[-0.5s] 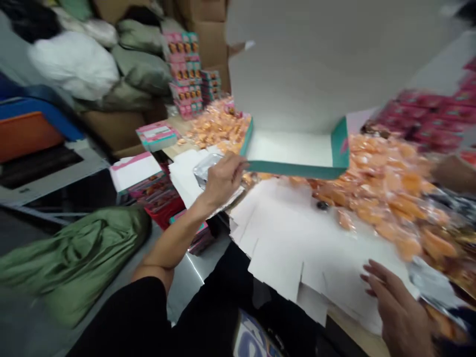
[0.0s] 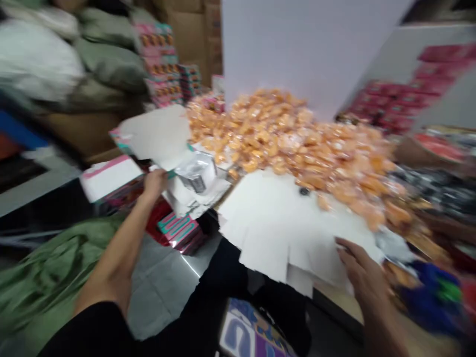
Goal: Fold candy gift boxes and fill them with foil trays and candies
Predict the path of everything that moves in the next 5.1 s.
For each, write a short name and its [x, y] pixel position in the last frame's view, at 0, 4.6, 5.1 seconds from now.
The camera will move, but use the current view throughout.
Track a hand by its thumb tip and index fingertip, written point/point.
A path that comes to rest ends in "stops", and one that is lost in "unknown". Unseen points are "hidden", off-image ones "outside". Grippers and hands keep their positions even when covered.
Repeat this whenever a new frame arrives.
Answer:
teal candy gift box: [290, 228] [277, 225] [295, 213]
right hand: [338, 249]/[333, 240] [283, 273]/[293, 235] [291, 245]/[291, 237]

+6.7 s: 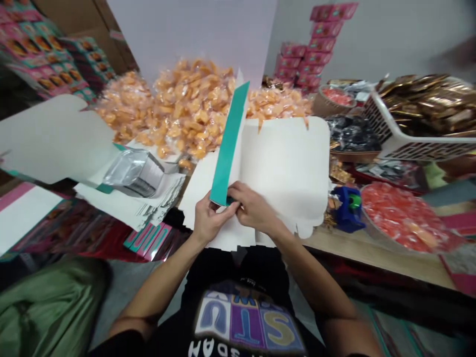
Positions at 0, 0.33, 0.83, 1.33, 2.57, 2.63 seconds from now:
teal candy gift box: [257, 169] [260, 143] [260, 154] [231, 180] [234, 169] [234, 167]
left hand: [239, 201]/[228, 196] [236, 192]/[229, 188] [228, 191]/[222, 171] unknown
right hand: [234, 205]/[218, 199] [233, 195]/[224, 191] [264, 168]/[252, 150] [250, 192]/[262, 191] [222, 207]/[214, 176] [223, 203]/[214, 173]

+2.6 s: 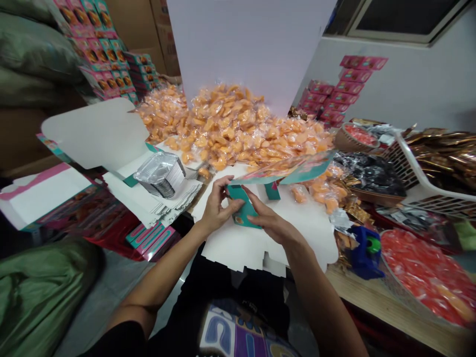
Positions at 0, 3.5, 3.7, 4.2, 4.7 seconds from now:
teal candy gift box: [260, 186] [105, 135] [117, 134] stops
left hand: [243, 202]/[234, 183] [107, 153]/[117, 154] [157, 185]/[159, 182] [212, 202]/[208, 204] [216, 195]/[215, 190]
right hand: [243, 219]/[236, 187] [258, 216]/[255, 206] [252, 222]/[254, 208] [245, 224]/[250, 204] [282, 202]/[284, 192]

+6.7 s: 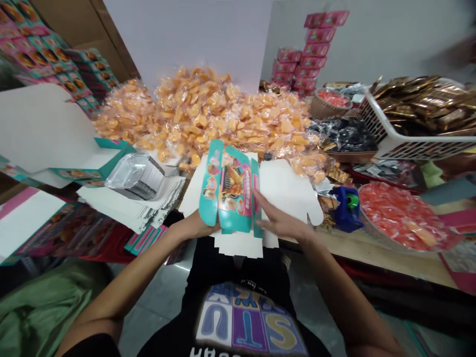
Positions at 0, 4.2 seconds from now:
teal candy gift box: [232, 196] [263, 161]
right hand: [249, 219]/[247, 189] [264, 195]/[260, 192]

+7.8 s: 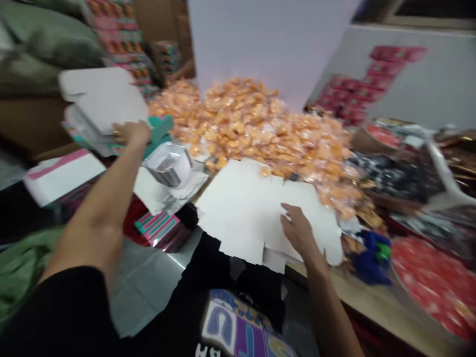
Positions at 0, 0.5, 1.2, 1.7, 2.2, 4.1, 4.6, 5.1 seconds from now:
teal candy gift box: [260, 213] [260, 213] [260, 215] [254, 200] [259, 215] [248, 201] [260, 199] [277, 196]
right hand: [285, 217]/[282, 206] [267, 185]/[263, 176] [285, 186]/[282, 178] [300, 178]/[294, 171] [271, 200]/[269, 188] [255, 204]/[256, 191] unknown

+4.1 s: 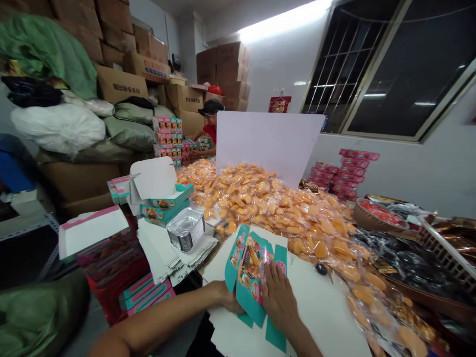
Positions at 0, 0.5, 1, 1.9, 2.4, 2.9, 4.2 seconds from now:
teal candy gift box: [254, 273] [268, 272] [286, 271] [284, 284] [285, 283] [297, 282] [280, 259]

